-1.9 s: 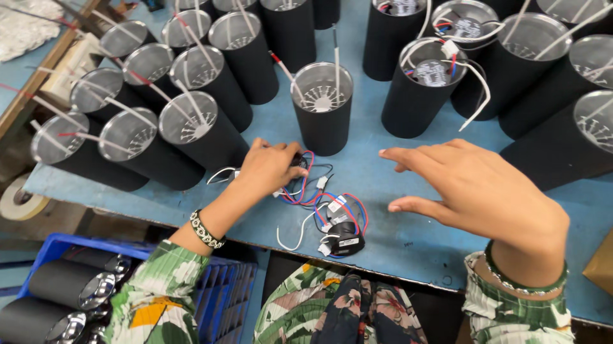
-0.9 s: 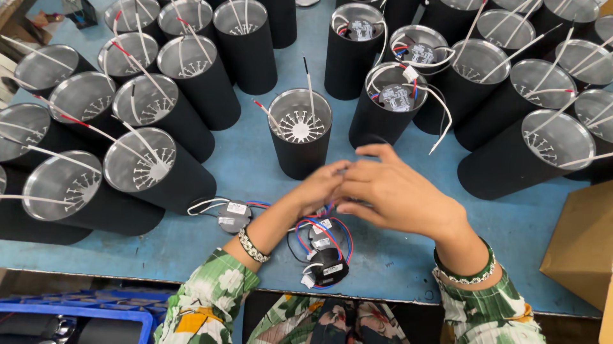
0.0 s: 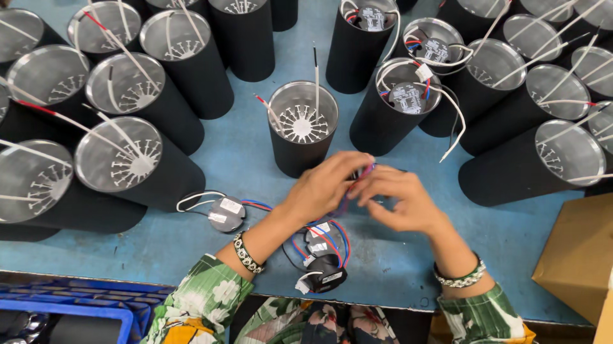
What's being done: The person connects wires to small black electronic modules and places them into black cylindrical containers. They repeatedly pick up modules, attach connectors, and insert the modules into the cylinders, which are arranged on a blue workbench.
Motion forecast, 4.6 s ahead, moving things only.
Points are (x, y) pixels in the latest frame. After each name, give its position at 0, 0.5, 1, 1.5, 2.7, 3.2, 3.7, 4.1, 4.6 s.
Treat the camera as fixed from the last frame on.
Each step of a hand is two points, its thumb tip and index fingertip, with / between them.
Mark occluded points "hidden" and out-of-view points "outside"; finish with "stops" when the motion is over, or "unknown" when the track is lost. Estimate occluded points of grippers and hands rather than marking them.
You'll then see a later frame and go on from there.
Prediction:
round black wired module: (358, 176) (355, 155) (371, 167) (414, 152) (396, 189) (400, 178) (389, 182) (387, 180) (383, 182)
left hand: (344, 183)/(363, 160) (347, 171)/(351, 164) (359, 197)/(354, 153) (338, 202)/(354, 173) (312, 118)/(313, 86) (334, 84)/(329, 76) (350, 137)/(343, 130) stops
right hand: (371, 204)/(365, 200) (365, 197)/(358, 177) (393, 148)/(383, 156) (442, 132)/(437, 139) (377, 141)/(372, 125) (425, 105)/(402, 98) (374, 140)/(369, 131) (372, 142)/(370, 133) (366, 139)/(369, 133)

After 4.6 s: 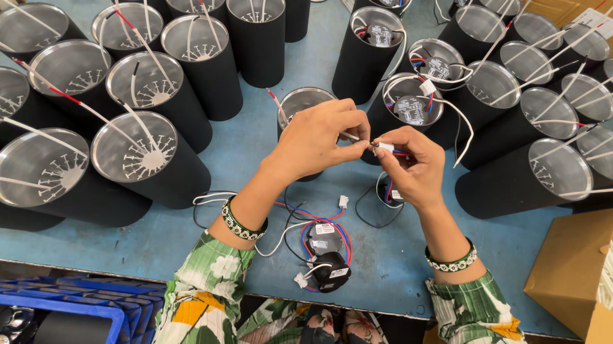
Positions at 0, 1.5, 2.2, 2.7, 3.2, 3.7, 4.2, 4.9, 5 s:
round black wired module: (391, 190) (396, 192) (389, 193) (386, 194) (392, 188) (398, 184) (416, 203) (415, 202) (416, 209)
left hand: (365, 144)/(358, 138) (332, 129)/(333, 124) (351, 139)/(344, 131) (346, 141)/(342, 135) (352, 142)/(347, 136) (353, 128)/(350, 118) (409, 229)/(433, 200) (405, 246)/(463, 202) (400, 254)/(458, 210)
right hand: (377, 148)/(380, 143) (382, 145)/(378, 132) (366, 149)/(369, 131) (359, 149)/(366, 134) (356, 150)/(363, 134) (419, 184)/(417, 170) (412, 220)/(412, 177) (449, 199)/(419, 172) (448, 204)/(417, 179)

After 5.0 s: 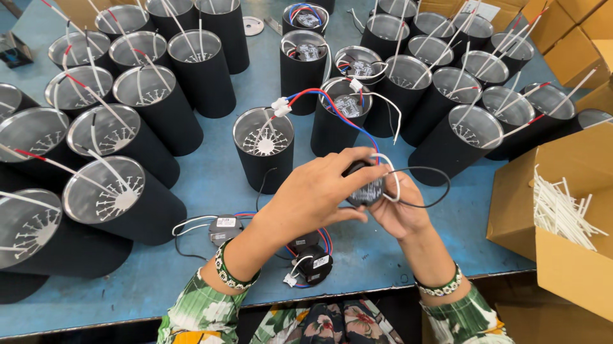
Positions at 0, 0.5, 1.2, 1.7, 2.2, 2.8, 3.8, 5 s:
round black wired module: (365, 183) (352, 186) (337, 188) (353, 204) (370, 209) (365, 216) (316, 217) (273, 125)
left hand: (360, 224)/(386, 169) (352, 220)/(364, 166) (345, 214)/(341, 165) (360, 229)/(361, 175) (363, 210)/(357, 185) (359, 243)/(358, 205) (308, 232)/(296, 203) (252, 101)/(257, 126)
right hand: (393, 174)/(365, 162) (364, 221)/(381, 174) (509, 203)/(485, 234) (329, 275)/(342, 223) (369, 227)/(373, 189) (370, 213)/(356, 195) (326, 246)/(314, 194) (263, 147)/(255, 103)

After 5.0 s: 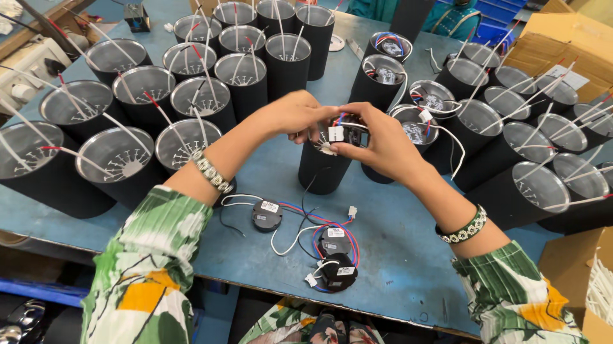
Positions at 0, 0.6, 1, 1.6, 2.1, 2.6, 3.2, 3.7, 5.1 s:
round black wired module: (349, 133) (331, 126) (333, 136) (335, 136) (339, 135) (337, 134) (337, 137) (342, 141) (348, 136)
left hand: (338, 107)/(330, 131) (330, 125)/(329, 115) (330, 141)/(339, 127) (343, 132)/(347, 108) (334, 139)/(332, 121) (341, 151)/(336, 119) (335, 158)/(347, 129) (341, 156)/(353, 131) (345, 151)/(347, 131)
right hand: (336, 149)/(343, 109) (348, 143)/(354, 122) (388, 130)/(384, 140) (375, 137)/(373, 130) (384, 134)/(382, 128) (375, 138)/(375, 132) (363, 136)/(365, 134) (402, 117)/(401, 116) (535, 328)/(514, 341)

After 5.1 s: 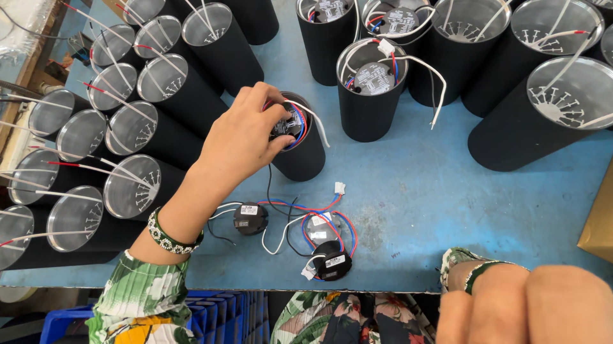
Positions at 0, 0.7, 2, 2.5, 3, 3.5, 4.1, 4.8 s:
round black wired module: (285, 123) (285, 130) (280, 131) (290, 123) (288, 120) (276, 127) (271, 127) (278, 3)
black cylindrical container: (294, 139) (294, 139) (294, 139) (294, 139) (294, 139) (294, 139) (287, 143) (290, 36)
left hand: (291, 142)/(283, 118) (289, 148)/(289, 109) (267, 142)/(265, 128) (295, 139)/(293, 109) (298, 139)/(288, 105) (275, 177)/(265, 146) (279, 167)/(270, 155) (290, 40)/(283, 25)
right hand: (576, 330)/outside outside (324, 115)/(323, 89) (305, 152)/(301, 112) (311, 170)/(303, 107) (348, 144)/(361, 53) outside outside

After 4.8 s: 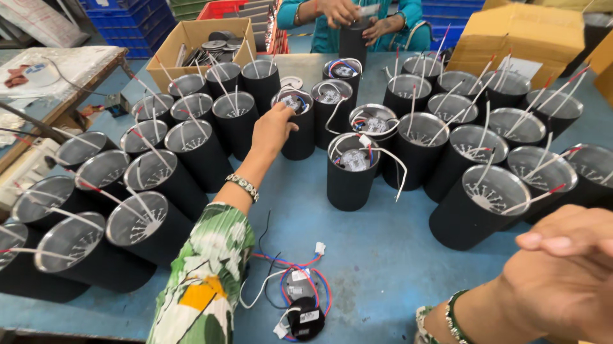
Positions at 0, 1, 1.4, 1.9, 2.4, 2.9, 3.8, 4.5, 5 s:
round black wired module: (291, 102) (266, 115) stops
black cylindrical container: (295, 123) (278, 129) stops
black cylindrical container: (238, 124) (283, 190) (285, 222) (270, 211) (282, 208) stops
round black wired module: (306, 318) (306, 318) (306, 318) (306, 318) (306, 318) (306, 318) (396, 245) (342, 268) (342, 283)
left hand: (295, 126)/(292, 116) (273, 207)/(275, 192) (277, 234)/(275, 216) (263, 231)/(262, 211) (266, 299)/(264, 286) (273, 295)/(274, 283) (281, 287)/(291, 284) (332, 292)/(325, 262) (321, 283)/(325, 277)
right hand: outside/(574, 239) (485, 207)/(453, 210) (358, 153)/(358, 157) (364, 167)/(359, 164) (368, 147)/(364, 166) (371, 243)/(370, 243) (404, 234)/(386, 232) (357, 264)/(348, 246) (353, 267)/(345, 261)

